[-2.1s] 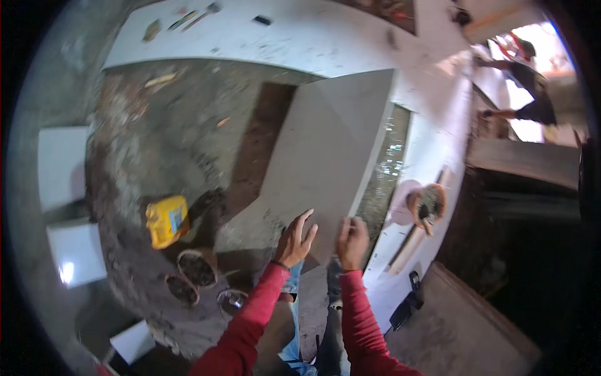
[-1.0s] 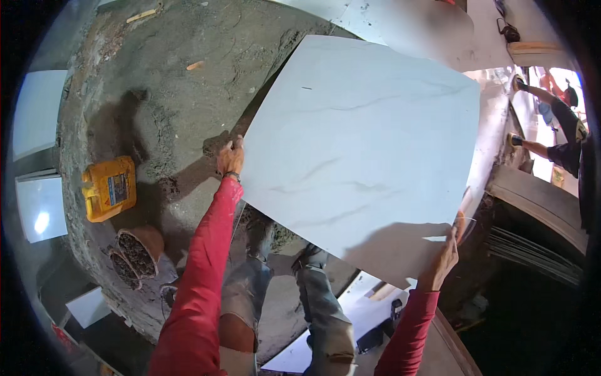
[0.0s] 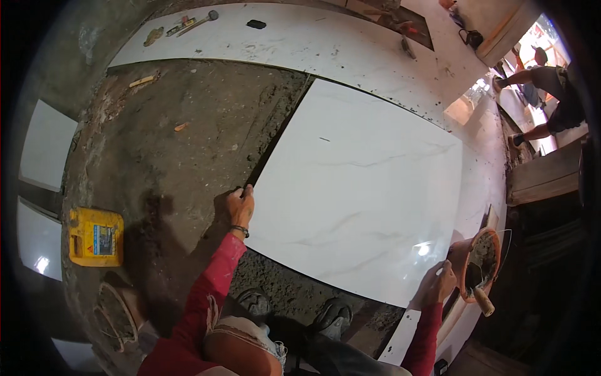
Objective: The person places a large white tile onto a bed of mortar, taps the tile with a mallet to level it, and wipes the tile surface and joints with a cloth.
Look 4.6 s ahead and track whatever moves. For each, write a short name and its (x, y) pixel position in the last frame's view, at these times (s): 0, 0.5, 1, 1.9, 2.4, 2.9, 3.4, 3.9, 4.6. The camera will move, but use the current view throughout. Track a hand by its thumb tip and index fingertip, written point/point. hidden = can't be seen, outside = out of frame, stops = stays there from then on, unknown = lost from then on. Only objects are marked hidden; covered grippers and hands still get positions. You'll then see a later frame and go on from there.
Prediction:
large white marble-patterned tile: (362, 188) (352, 184) (353, 179) (355, 178) (364, 183) (360, 181) (361, 179) (360, 176) (357, 182)
left hand: (250, 184)/(246, 198) (246, 178)/(242, 186) (236, 177)/(235, 186) (243, 181)/(242, 189) (244, 173)/(243, 184) (241, 171)/(237, 175) (236, 170)/(231, 173) (242, 178)/(236, 178) (245, 179)/(241, 178)
right hand: (449, 261)/(439, 272) (441, 249)/(431, 257) (433, 244)/(426, 257) (436, 238)/(430, 250) (439, 249)/(435, 259) (406, 277)/(397, 284) (406, 274)/(396, 283) (408, 276)/(403, 286) (412, 280)/(415, 283)

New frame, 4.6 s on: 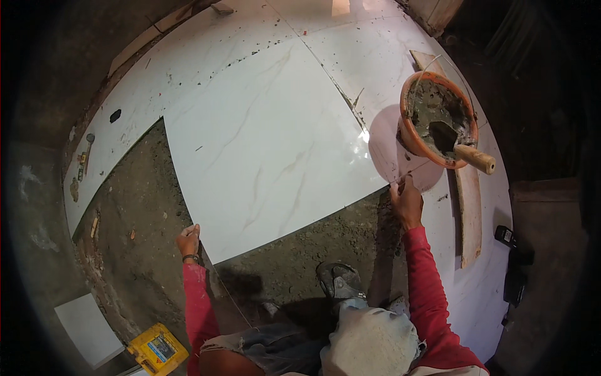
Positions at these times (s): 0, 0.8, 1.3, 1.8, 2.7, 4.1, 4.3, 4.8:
large white marble-patterned tile: (268, 150) (263, 152) (251, 153) (249, 139) (249, 139) hidden hidden hidden
left hand: (197, 225)/(195, 227) (207, 224)/(204, 228) (211, 229)/(209, 232) (198, 204)/(196, 205) (128, 130)/(122, 134) (115, 144)/(112, 147) stops
right hand: (393, 185)/(399, 184) (354, 163)/(369, 144) (252, 110)/(263, 84) (264, 113)/(277, 88) (154, 105)/(160, 92) (85, 156)/(83, 152) (85, 156)/(84, 154) (81, 153)/(79, 151)

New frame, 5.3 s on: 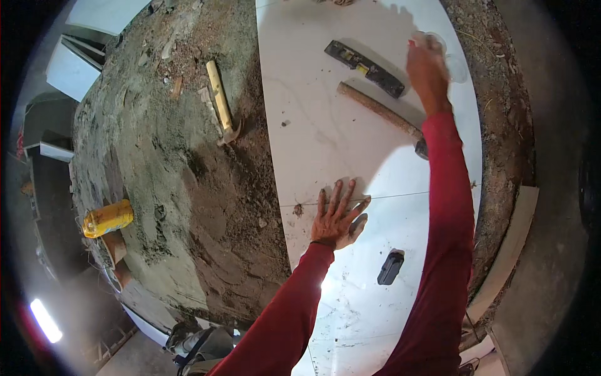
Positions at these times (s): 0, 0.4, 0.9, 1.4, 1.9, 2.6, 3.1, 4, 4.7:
clear plastic cup with red tile spacers: (454, 66) (454, 66) (454, 66) (454, 66) (454, 66) (454, 66) (454, 66) (466, 214) (458, 219)
right hand: (412, 52)/(415, 42) (414, 67)/(416, 62) (412, 74)/(415, 73) (412, 84)/(412, 83) (471, 67)/(475, 62) (463, 79)/(466, 77) (473, 110)/(477, 111) (463, 199)/(476, 200) (383, 72)/(415, 60)

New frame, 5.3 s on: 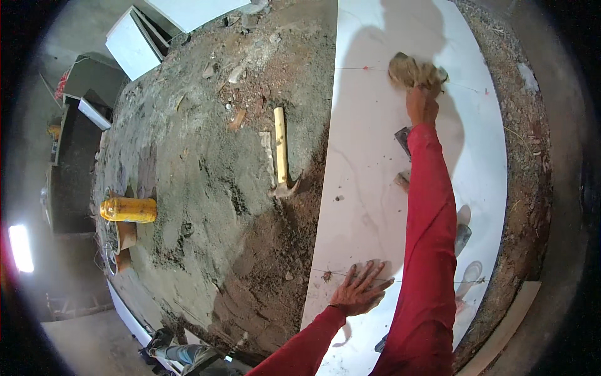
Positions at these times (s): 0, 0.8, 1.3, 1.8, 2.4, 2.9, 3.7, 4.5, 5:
crumpled khaki cloth: (416, 73) (412, 350) (428, 352) outside outside outside outside outside outside
clear plastic cup with red tile spacers: (460, 306) (460, 306) (466, 338) outside outside outside outside stops
left hand: (383, 297)/(394, 279) (376, 288)/(390, 272) (381, 283)/(392, 268) (354, 285)/(367, 269) (188, 297)/(194, 299) (202, 349)/(207, 354) (203, 374)/(215, 375) outside (223, 355)/(224, 348)
right hand: (404, 95)/(415, 74) (413, 338)/(451, 329) (441, 344)/(458, 340) outside outside outside outside (260, 373)/outside (260, 370)/outside

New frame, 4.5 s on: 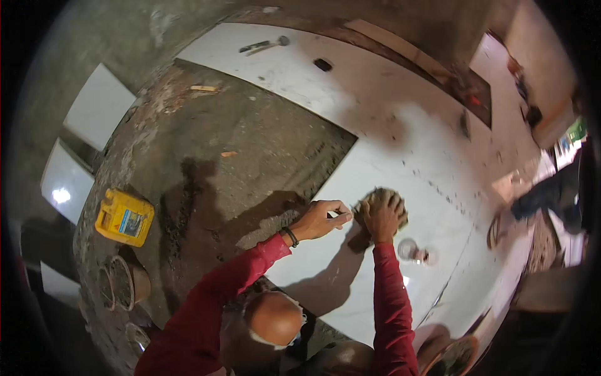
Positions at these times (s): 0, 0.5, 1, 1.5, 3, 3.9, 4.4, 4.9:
rubber mallet with wooden handle: (271, 45) (271, 45) (271, 45) (271, 48) (387, 252) (402, 302) (398, 305) (394, 315)
left hand: (351, 218)/(348, 217) (301, 189)/(297, 197) (298, 135)/(294, 126) (269, 63)/(259, 54) (349, 272)/(350, 266) (350, 242)/(353, 217) (349, 256)/(355, 232) (360, 289)/(366, 271)
right hand: (367, 202)/(389, 190) (371, 216)/(388, 205) (333, 102)/(343, 92) (326, 112)/(343, 101) (367, 309)/(371, 301) (369, 321)/(376, 323) (363, 316)/(369, 316) (364, 313)/(373, 311)

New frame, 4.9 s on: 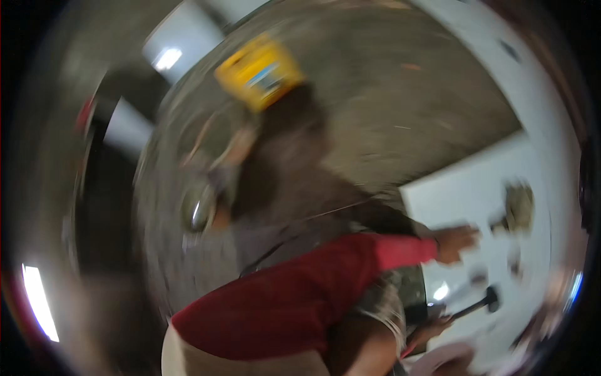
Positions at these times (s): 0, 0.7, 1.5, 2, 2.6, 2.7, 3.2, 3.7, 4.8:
rubber mallet with wooden handle: (472, 307) (520, 288) (538, 296) (555, 203) (565, 182) (561, 195) (552, 183) (543, 178) (555, 203)
crumpled khaki cloth: (517, 207) (517, 207) (520, 202) (498, 227) stops
left hand: (456, 264)/(470, 250) (459, 242)/(470, 216) (502, 227)/(521, 203) (493, 219)/(502, 183) (490, 226)/(502, 185) (489, 226)/(500, 187) (487, 227)/(499, 190) (484, 225)/(492, 193) (506, 186)/(511, 161)
right hand: (451, 289)/(457, 292) (464, 274)/(466, 274) (500, 297)/(495, 292) (528, 228)/(525, 234) (532, 218)/(526, 226) (529, 216)/(523, 224) (523, 220)/(518, 226) (520, 213)/(517, 223) (521, 236)/(514, 238)

